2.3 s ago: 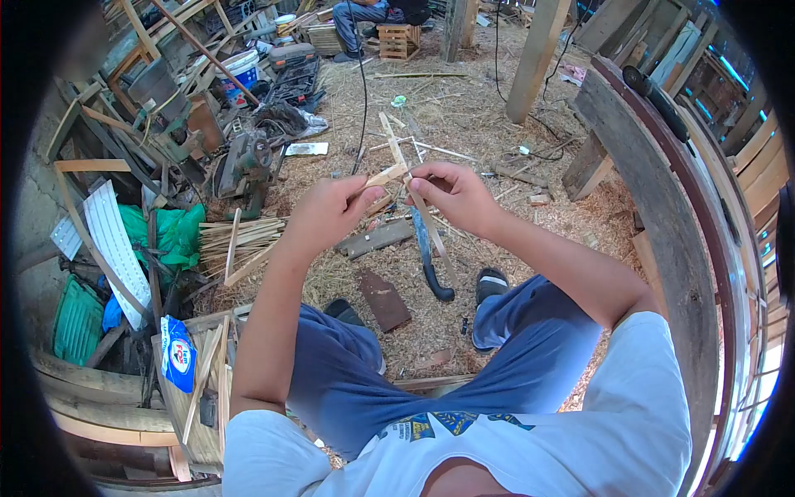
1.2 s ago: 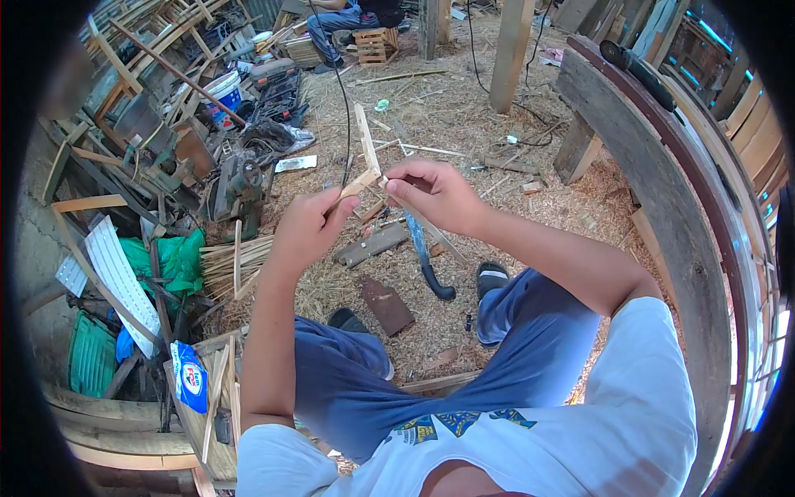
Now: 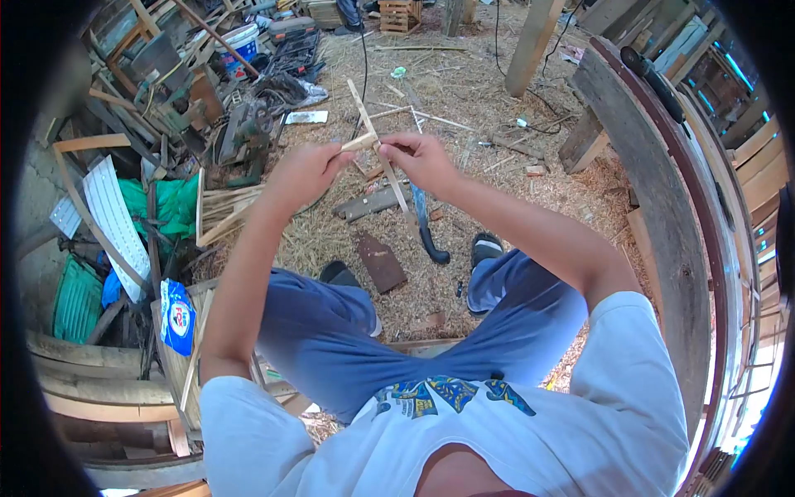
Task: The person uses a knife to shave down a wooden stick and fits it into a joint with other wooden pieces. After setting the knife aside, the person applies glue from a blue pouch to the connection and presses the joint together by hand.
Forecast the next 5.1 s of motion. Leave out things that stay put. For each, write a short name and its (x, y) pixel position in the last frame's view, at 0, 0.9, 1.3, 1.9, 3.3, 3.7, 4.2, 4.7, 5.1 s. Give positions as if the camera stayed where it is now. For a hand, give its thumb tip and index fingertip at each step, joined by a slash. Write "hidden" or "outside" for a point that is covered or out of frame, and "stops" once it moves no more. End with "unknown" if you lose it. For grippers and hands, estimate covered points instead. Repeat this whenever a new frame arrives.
wooden stick frame: (368, 139) (340, 185) (338, 188) (338, 189) (341, 181) (339, 180) stops
large knife with black handle: (422, 219) (422, 219) (422, 219) (422, 219) (420, 191) (375, 109) (363, 154) (363, 162) (362, 170)
left hand: (352, 157)/(334, 162) (328, 198)/(316, 200) (327, 201)/(313, 205) (325, 204)/(311, 205) (328, 194)/(314, 196) stops
right hand: (380, 150)/(376, 147) (350, 194)/(348, 189) (349, 197)/(348, 192) (355, 193)/(350, 189) (415, 218)/(426, 222) (400, 151)/(410, 142) (389, 195)/(408, 196) (396, 203)/(414, 197) (396, 207)/(413, 200)

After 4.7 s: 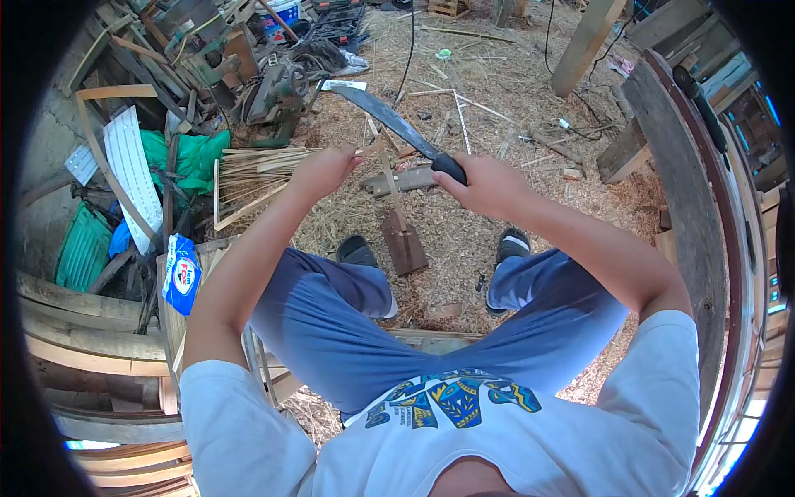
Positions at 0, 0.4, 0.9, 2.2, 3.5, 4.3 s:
large knife with black handle: (406, 132) (404, 141) (401, 143) (397, 151) (394, 152) (396, 141)

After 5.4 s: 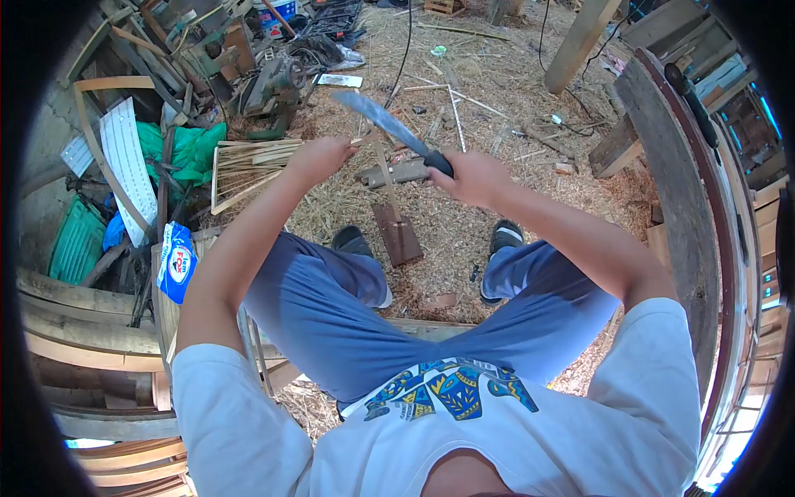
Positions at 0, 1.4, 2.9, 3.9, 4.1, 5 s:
wooden stick frame: (365, 139) (370, 140) (367, 141) (371, 110) (375, 112) (425, 66)
large knife with black handle: (397, 130) (400, 135) (403, 147) (465, 180) (462, 195) (515, 167)
left hand: (354, 150)/(341, 149) (355, 151)/(341, 149) (353, 153)/(341, 150) (355, 123)/(337, 130) (357, 123)/(337, 130) (399, 89)/(384, 103)
right hand: (433, 174)/(448, 168) (435, 183)/(448, 175) (434, 187)/(450, 180) (461, 202)/(475, 205) (458, 219)/(473, 224) (451, 81)/(454, 88)

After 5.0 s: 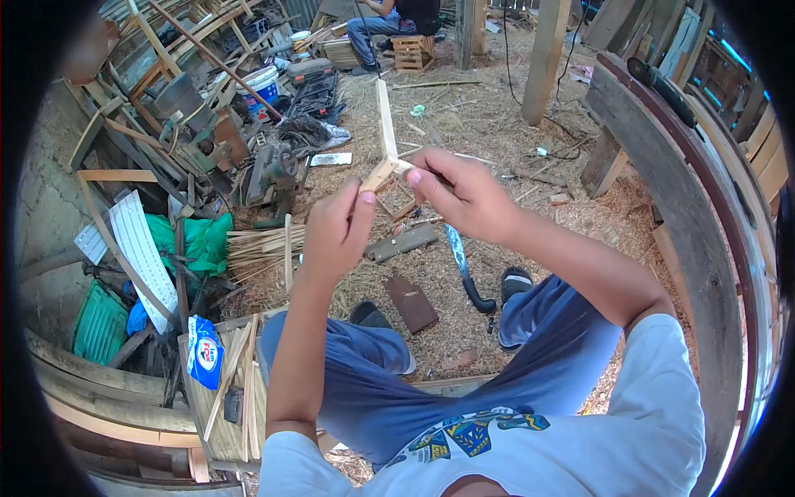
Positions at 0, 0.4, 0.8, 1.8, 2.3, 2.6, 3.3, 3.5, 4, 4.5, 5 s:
wooden stick frame: (386, 166) (411, 195) (414, 212) (423, 242) (422, 224) (422, 228) (413, 209) (411, 207) (425, 216) (428, 221) (416, 207)
left hand: (369, 193)/(359, 207) (400, 219)/(398, 214) (403, 234)/(402, 233) (410, 255)/(401, 249) (412, 243)/(404, 245) (413, 248)/(408, 243) (401, 233)/(398, 242) (401, 231)/(396, 239) (405, 239)/(392, 240) (406, 242)/(392, 240) (394, 232)/(381, 226)
right hand: (410, 179)/(417, 181) (432, 198)/(437, 200) (436, 216)/(440, 211) (441, 246)/(444, 234) (442, 226)/(442, 218) (443, 232)/(437, 222) (449, 209)/(448, 179) (446, 211)/(446, 184) (445, 221)/(427, 186) (445, 225)/(423, 214) (433, 213)/(426, 203)

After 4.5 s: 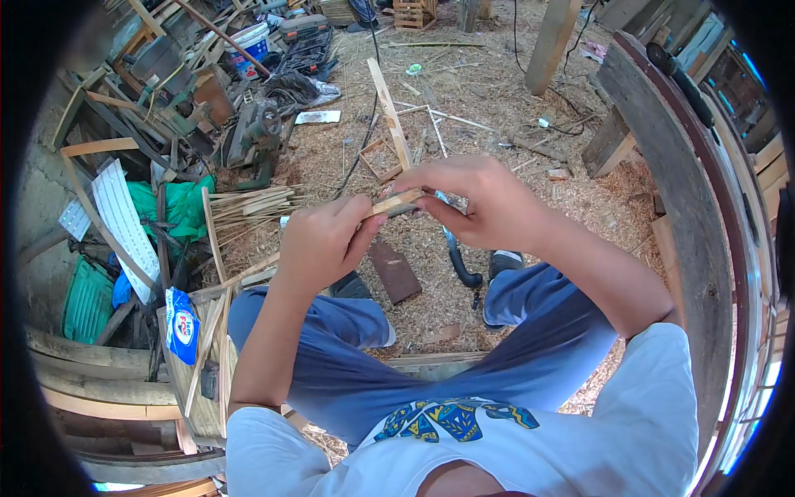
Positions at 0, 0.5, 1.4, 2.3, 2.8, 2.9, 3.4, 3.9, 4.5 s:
wooden stick frame: (407, 196) (395, 177) (374, 219) (373, 230) (377, 229) (378, 230) (379, 228) (393, 192) (409, 155)
left hand: (381, 219)/(364, 216) (368, 206)/(354, 199) (342, 186)/(381, 206) (355, 201)/(380, 219) (355, 204)/(385, 213) (356, 206)/(385, 213) (356, 203)/(386, 209) (385, 202)/(396, 199) (404, 180)/(403, 179)
right hand: (427, 203)/(401, 188) (414, 186)/(407, 173) (400, 229)/(405, 216) (400, 242)/(401, 225) (403, 243)/(408, 231) (402, 244)/(401, 230) (404, 240)/(411, 233) (414, 198)/(417, 191) (423, 166)/(418, 161)

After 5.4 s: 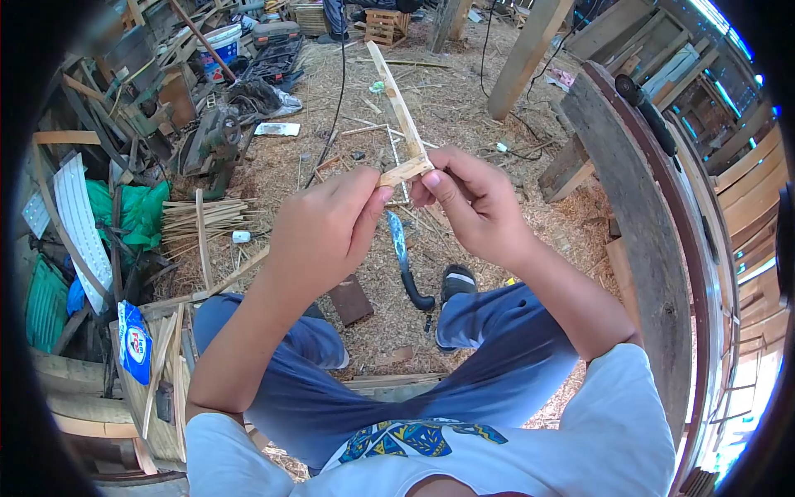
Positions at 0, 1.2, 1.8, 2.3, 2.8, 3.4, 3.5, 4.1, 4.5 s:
wooden stick frame: (417, 165) (410, 172) (410, 186) (406, 173) (387, 157) (380, 207) (382, 216) (373, 272) (364, 296)
left hand: (383, 193)/(371, 188) (378, 198)/(366, 196) (380, 210)/(369, 203) (380, 198)/(369, 194) (362, 180)/(358, 168) (351, 207)/(351, 187) (354, 212)/(352, 192) (358, 238)/(342, 232) (364, 252)/(348, 242)
right hand: (423, 177)/(410, 173) (425, 183)/(425, 162) (420, 196)/(409, 164) (419, 186)/(420, 135) (427, 175)/(427, 155) (431, 194)/(422, 173) (433, 196)/(424, 174) (440, 228)/(430, 207) (435, 247)/(428, 231)

